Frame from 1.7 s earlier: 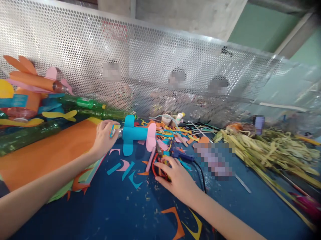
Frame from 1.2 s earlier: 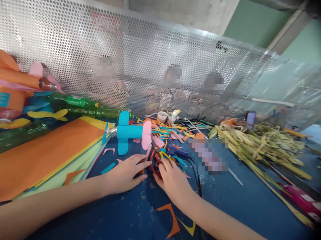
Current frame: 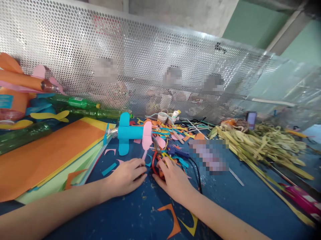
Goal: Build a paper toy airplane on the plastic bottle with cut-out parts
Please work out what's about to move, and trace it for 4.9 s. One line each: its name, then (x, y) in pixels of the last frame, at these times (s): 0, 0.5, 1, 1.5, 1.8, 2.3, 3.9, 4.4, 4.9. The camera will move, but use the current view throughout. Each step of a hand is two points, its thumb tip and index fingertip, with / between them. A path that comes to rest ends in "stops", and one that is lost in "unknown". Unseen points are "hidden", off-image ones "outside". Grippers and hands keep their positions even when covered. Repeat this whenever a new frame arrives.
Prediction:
orange paper sheet: (45, 155) (45, 155) (45, 155) (45, 155) (45, 155) (45, 155) (61, 151) (68, 148) (80, 144)
small pink paper piece: (160, 142) (160, 142) (160, 142) (160, 142) (161, 142) (162, 135) stops
left hand: (145, 174)/(148, 172) (145, 174)/(148, 173) (145, 174)/(148, 173) (146, 173)/(149, 172) (146, 173)/(149, 173) (147, 173)/(148, 173) (82, 139)/(82, 130) unknown
right hand: (156, 173)/(158, 169) (156, 174)/(158, 168) (155, 174)/(158, 168) (166, 140)/(164, 139) (160, 137)/(163, 139) (162, 132)/(164, 131) (146, 182)/(147, 185) (146, 183)/(146, 185) (146, 183)/(143, 180)

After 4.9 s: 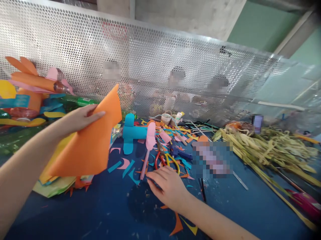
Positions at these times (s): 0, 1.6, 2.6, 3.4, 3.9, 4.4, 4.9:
orange paper sheet: (90, 141) (130, 166) (128, 169) stops
left hand: (107, 114)/(102, 117) (112, 209)/(122, 207) (103, 206)/(111, 189) (102, 207)/(113, 206) (98, 210)/(115, 206) (99, 217)/(121, 211) (101, 232)/(124, 216)
right hand: (150, 181)/(147, 178) (148, 200)/(145, 198) (157, 200)/(155, 195) (158, 193)/(161, 198) stops

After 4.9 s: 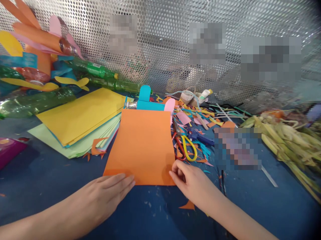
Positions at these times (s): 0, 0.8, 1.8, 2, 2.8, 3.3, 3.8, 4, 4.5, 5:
orange paper sheet: (143, 147) (143, 146) (144, 147) (144, 147) (144, 147) (144, 145) (170, 128) (186, 134) (191, 146) (188, 136)
left hand: (116, 196)/(137, 188) (129, 203)/(141, 186) (122, 198)/(140, 185) (118, 194)/(132, 185) unknown
right hand: (174, 172)/(176, 177) (154, 205)/(144, 187) (159, 198)/(154, 186) (165, 195)/(162, 188) (175, 187)/(176, 191) (162, 175)/(161, 173) (194, 126)/(191, 127) (213, 105)/(206, 98) (231, 110)/(222, 120) (266, 95)/(251, 108)

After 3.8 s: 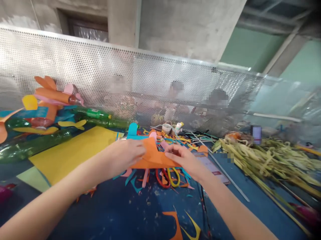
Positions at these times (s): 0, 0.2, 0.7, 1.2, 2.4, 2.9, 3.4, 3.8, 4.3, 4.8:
orange paper sheet: (149, 156) (156, 158) (154, 163) (151, 158) (167, 160) (158, 162) (152, 149) (151, 132) (143, 133) (141, 135)
left hand: (144, 156)/(140, 160) (150, 144)/(148, 147) (154, 141)/(156, 143) (140, 127)/(140, 129) (141, 114)/(143, 117) (147, 132)/(155, 114) (139, 124)/(140, 119) (172, 151)/(158, 163) (155, 150)/(159, 145) (149, 150)/(149, 141)
right hand: (165, 153)/(165, 154) (168, 140)/(165, 136) (168, 144)/(166, 148) (176, 137)/(175, 142) (175, 138)/(162, 139) (173, 143)/(172, 146) (178, 130)/(177, 130) (184, 123)/(182, 123) unknown

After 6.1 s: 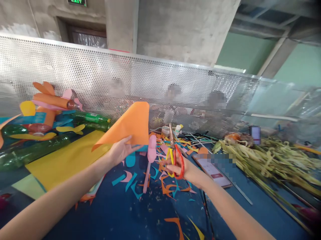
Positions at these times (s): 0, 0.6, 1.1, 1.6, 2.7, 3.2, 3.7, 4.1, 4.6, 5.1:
orange paper sheet: (129, 127) (123, 120) (135, 129) (133, 130) (132, 130) (127, 132) (119, 134) (113, 136) (112, 135) (127, 135)
red and yellow scissors: (175, 157) (164, 183) (169, 181) (170, 180) (173, 181) (175, 184) (177, 185) (176, 184) (175, 183) (180, 179)
left hand: (133, 136)/(138, 131) (131, 129)/(138, 124) (144, 141)/(144, 131) (144, 143)/(146, 133) (145, 143)/(147, 134) (146, 144)/(147, 132) (146, 145)/(148, 134) (146, 145)/(148, 134) (147, 145)/(145, 133) (151, 150)/(152, 141)
right hand: (166, 166)/(166, 163) (163, 174)/(152, 191) (164, 172)/(160, 191) (164, 172)/(159, 186) (169, 173)/(164, 190) (173, 174)/(166, 190) (173, 175)/(170, 193) (174, 174)/(167, 189) (171, 172)/(166, 189) (176, 163)/(162, 174)

